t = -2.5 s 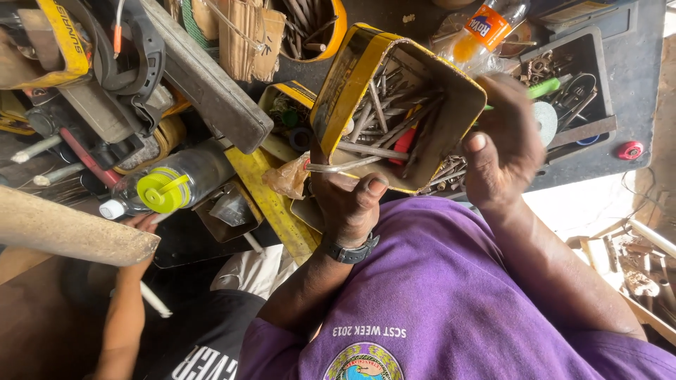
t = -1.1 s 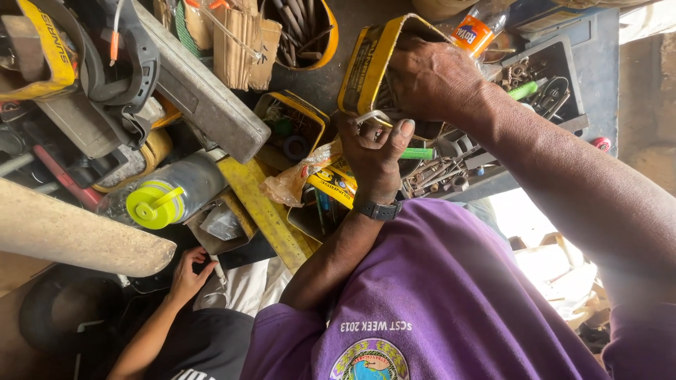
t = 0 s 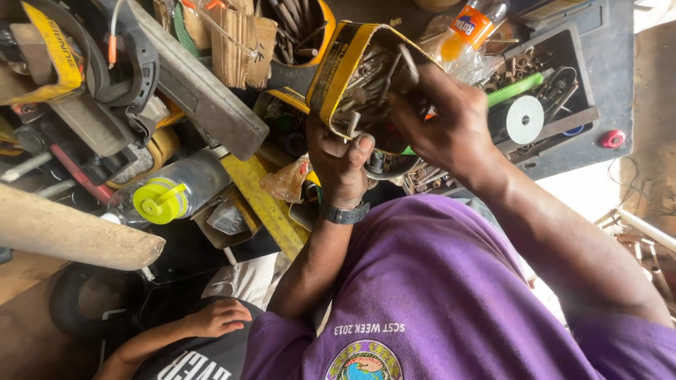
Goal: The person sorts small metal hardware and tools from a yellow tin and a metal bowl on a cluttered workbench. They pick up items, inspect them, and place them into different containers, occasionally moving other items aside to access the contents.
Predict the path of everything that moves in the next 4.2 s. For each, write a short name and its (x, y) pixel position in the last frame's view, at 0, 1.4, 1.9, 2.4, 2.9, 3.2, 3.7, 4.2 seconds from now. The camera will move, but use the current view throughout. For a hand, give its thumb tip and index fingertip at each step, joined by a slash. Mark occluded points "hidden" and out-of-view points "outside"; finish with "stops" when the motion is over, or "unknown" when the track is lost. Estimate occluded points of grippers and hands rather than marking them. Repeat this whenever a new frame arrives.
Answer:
yellow Sunrise tin: (364, 84) (375, 163) (334, 132) (318, 97) (299, 112) (292, 123) (265, 122) (282, 133)
bunch of bent metal hex keys: (401, 70) (386, 174) (409, 128) (404, 98) (411, 93) (424, 107) (459, 96) hidden
bunch of metal drill bits: (367, 79) hidden (337, 144) (321, 112) (306, 127) (300, 135) (263, 125) (283, 136)
left hand: (368, 139)/(336, 93) (370, 209)/(338, 157) (328, 187)/(296, 128) (308, 160)/(263, 96) (295, 174)/(250, 113) (287, 184)/(251, 127) (249, 172)/(225, 126) (279, 178)/(230, 136)
right hand: (394, 91)/(400, 93) (391, 191)/(401, 188) (414, 149)/(412, 137) (406, 122)/(407, 113) (411, 113)/(409, 98) (414, 143)/(424, 130) (439, 104)/(445, 113) (399, 138)/(399, 140)

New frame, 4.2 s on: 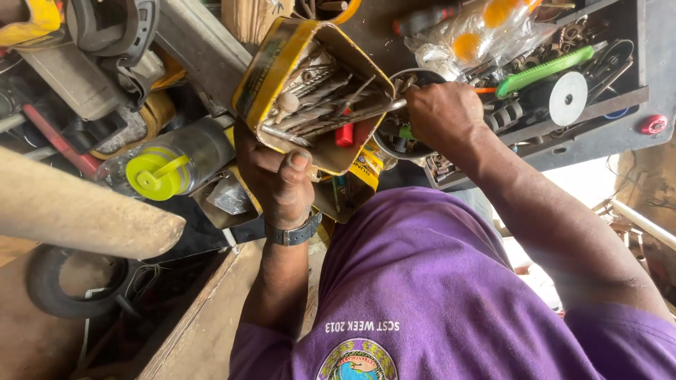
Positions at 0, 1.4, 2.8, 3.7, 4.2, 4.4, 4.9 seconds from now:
yellow Sunrise tin: (315, 97) (373, 81) (347, 109) (390, 124) (374, 106) (371, 108) (361, 94)
bunch of metal drill bits: (315, 100) hidden (348, 120) (368, 135) (356, 116) (357, 120) (348, 108)
left hand: (310, 151)/(250, 97) (375, 154)/(315, 81) (309, 176)/(276, 72) (321, 113)/(337, 66) (358, 157)/(304, 83) (345, 165)/(291, 86) (317, 139)/(291, 66)
right hand: (425, 114)/(425, 117) (373, 140)/(368, 98) (427, 113)/(433, 97) (440, 139)/(413, 100) (424, 147)/(419, 120) (418, 159)/(416, 126) (455, 125)/(461, 110)

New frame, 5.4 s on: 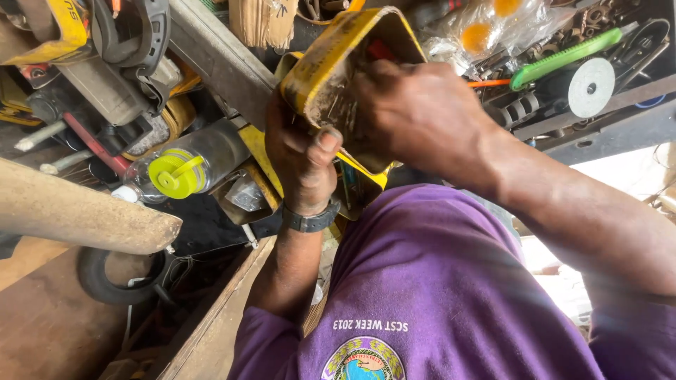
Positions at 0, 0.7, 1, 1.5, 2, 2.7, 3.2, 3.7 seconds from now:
yellow Sunrise tin: (349, 84) (351, 97) (355, 97) (364, 107) (383, 118) (361, 117) (360, 117) (318, 104)
bunch of metal drill bits: (343, 108) (463, 105) (487, 86) (534, 89) (529, 89) (523, 90) (497, 124) (485, 111)
left hand: (333, 134)/(295, 80) (307, 143)/(279, 71) (314, 130)/(290, 69) (326, 126)/(307, 65) (361, 123)/(350, 84) (325, 125)/(320, 93) (316, 133)/(305, 83) (275, 147)/(263, 98)
right hand: (356, 124)/(372, 101) (439, 108)/(442, 105) (469, 97)/(467, 92) (490, 105)/(480, 103) (386, 138)/(411, 144) (558, 68)/(544, 78) (518, 106)/(506, 108) (474, 94)/(467, 102)

